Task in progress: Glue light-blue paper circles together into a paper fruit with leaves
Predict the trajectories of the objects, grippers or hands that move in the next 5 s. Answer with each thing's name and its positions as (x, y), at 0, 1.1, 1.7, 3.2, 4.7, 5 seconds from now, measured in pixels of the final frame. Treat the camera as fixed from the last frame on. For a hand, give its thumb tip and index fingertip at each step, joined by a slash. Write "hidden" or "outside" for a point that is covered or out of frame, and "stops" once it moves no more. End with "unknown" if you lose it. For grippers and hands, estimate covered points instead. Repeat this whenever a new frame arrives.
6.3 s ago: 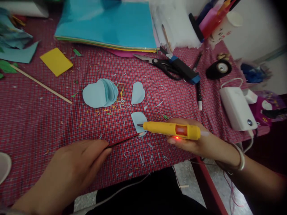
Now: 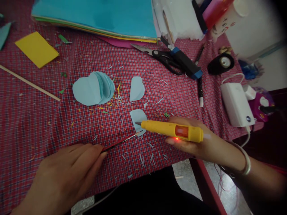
yellow hot glue gun: (172, 130) (181, 108) stops
red pencil: (117, 144) (112, 136) (108, 135) (107, 133) (115, 129) (115, 130)
folded light-blue paper circle: (137, 88) (137, 88) (157, 99) hidden (139, 122) (140, 122)
left hand: (100, 157)/(104, 153) (96, 155)/(99, 148) (90, 159)/(94, 149) (93, 155)/(95, 145) (99, 150)/(100, 144) (99, 151)/(100, 145)
right hand: (165, 141)/(172, 137) (166, 85)/(169, 91) (151, 91)/(160, 97) unknown

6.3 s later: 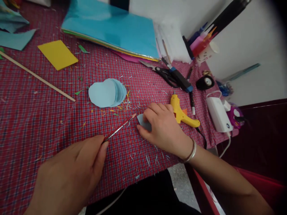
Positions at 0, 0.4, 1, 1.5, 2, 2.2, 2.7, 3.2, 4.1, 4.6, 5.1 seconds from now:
red pencil: (119, 132) (118, 132) (118, 133) (94, 126) (16, 53) (74, 77) (70, 78) (45, 68) (67, 71) (85, 80) (84, 81)
folded light-blue paper circle: (143, 121) (141, 118) (142, 118) (146, 121) (144, 123) (144, 123) (144, 123) (144, 123) (144, 123) (130, 126) (132, 121)
light-blue paper circle: hidden hidden hidden hidden (93, 93) (93, 92) (94, 93) (89, 95) (94, 103) (97, 104) (93, 106)
right hand: (138, 125)/(144, 121) (140, 118)/(144, 120) (144, 130)/(138, 122) (150, 127)/(141, 119) (120, 96)/(115, 98) (115, 94)/(113, 98) (103, 93)/(114, 100) (102, 100)/(116, 109) (154, 124)/(146, 125) (133, 122)/(122, 124) (140, 128)/(128, 125)

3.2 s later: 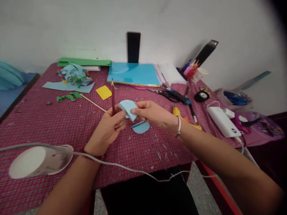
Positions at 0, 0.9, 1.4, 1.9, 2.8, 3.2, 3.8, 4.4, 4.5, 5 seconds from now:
red pencil: (113, 100) (116, 100) (123, 103) (122, 104) (124, 105) (123, 105) (147, 128) (141, 135) (142, 135) (134, 128)
folded light-blue paper circle: (141, 127) (141, 127) (142, 131) (145, 129) (173, 124) (159, 136) (148, 134) (147, 125) (148, 126) (145, 129)
light-blue paper circle: (128, 109) (127, 114) (129, 114) (127, 115) (129, 115) (128, 115) (156, 130) (148, 127) (149, 127) (156, 127)
left hand: (127, 111)/(120, 114) (127, 113)/(123, 113) (130, 114)/(128, 114) (130, 114)/(128, 113) (131, 116)/(128, 117) (129, 116)/(127, 117) (152, 133)/(153, 134) (140, 132)/(146, 131) (140, 132)/(145, 133) (143, 130)/(145, 128)
right hand: (131, 112)/(137, 116) (161, 128)/(156, 129) (146, 125)/(140, 127) (152, 131)/(143, 129) (174, 124)/(177, 130) (162, 132)/(159, 135) (162, 132)/(156, 130) (162, 126)/(156, 124) (161, 126)/(155, 126) (164, 127)/(157, 126)

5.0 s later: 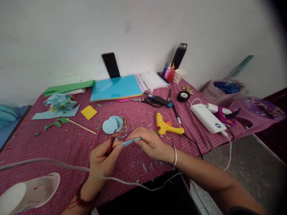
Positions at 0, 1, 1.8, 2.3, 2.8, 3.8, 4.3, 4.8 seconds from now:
red pencil: (111, 146) (120, 143) (120, 133) (127, 134) (125, 132) (119, 132) (113, 129) (103, 129)
folded light-blue paper circle: (132, 141) (129, 142) (124, 151) (129, 159) (128, 158) (122, 157) (121, 155) (121, 154)
light-blue paper circle: (126, 143) (126, 144) (121, 154) (126, 159) (126, 150) (123, 149) (119, 146) (115, 142)
left hand: (119, 146)/(123, 144) (125, 146)/(123, 151) (124, 143)/(125, 149) (128, 146)/(126, 151) (127, 145)/(126, 150) (123, 142)/(122, 147) (118, 140)/(117, 144) (111, 137)/(109, 141)
right hand: (134, 141)/(127, 142) (135, 140)/(134, 143) (132, 144)/(131, 147) (131, 148)/(130, 151) (131, 151)/(128, 152) (130, 151)/(131, 155) (131, 152)/(130, 158) (130, 157)/(130, 163)

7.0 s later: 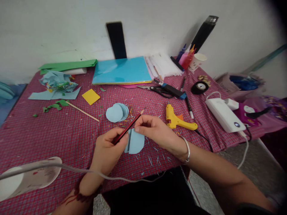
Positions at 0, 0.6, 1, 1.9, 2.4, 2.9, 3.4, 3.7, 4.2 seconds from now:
red pencil: (128, 128) (130, 129) (129, 129) (137, 126) (136, 132) (133, 124) (133, 129) (133, 129) (131, 125)
folded light-blue paper circle: (136, 142) (136, 143) (136, 144) (138, 148) (142, 140) (144, 133) (142, 130) stops
light-blue paper circle: (128, 145) (130, 147) (130, 147) (132, 150) (139, 141) hidden hidden hidden hidden
left hand: (130, 135)/(130, 139) (131, 136)/(132, 140) (131, 136)/(132, 139) (132, 135)/(133, 139) (136, 139)/(134, 143) (138, 137)/(136, 138) (137, 141)/(137, 141) (137, 143)/(137, 142) (138, 135)/(134, 138)
right hand: (133, 130)/(137, 131) (132, 129)/(135, 131) (131, 130)/(134, 131) (134, 133)/(135, 132) (138, 126)/(141, 126) (141, 119)/(146, 121) (141, 117)/(146, 119) (141, 118)/(146, 120) (140, 121)/(144, 122)

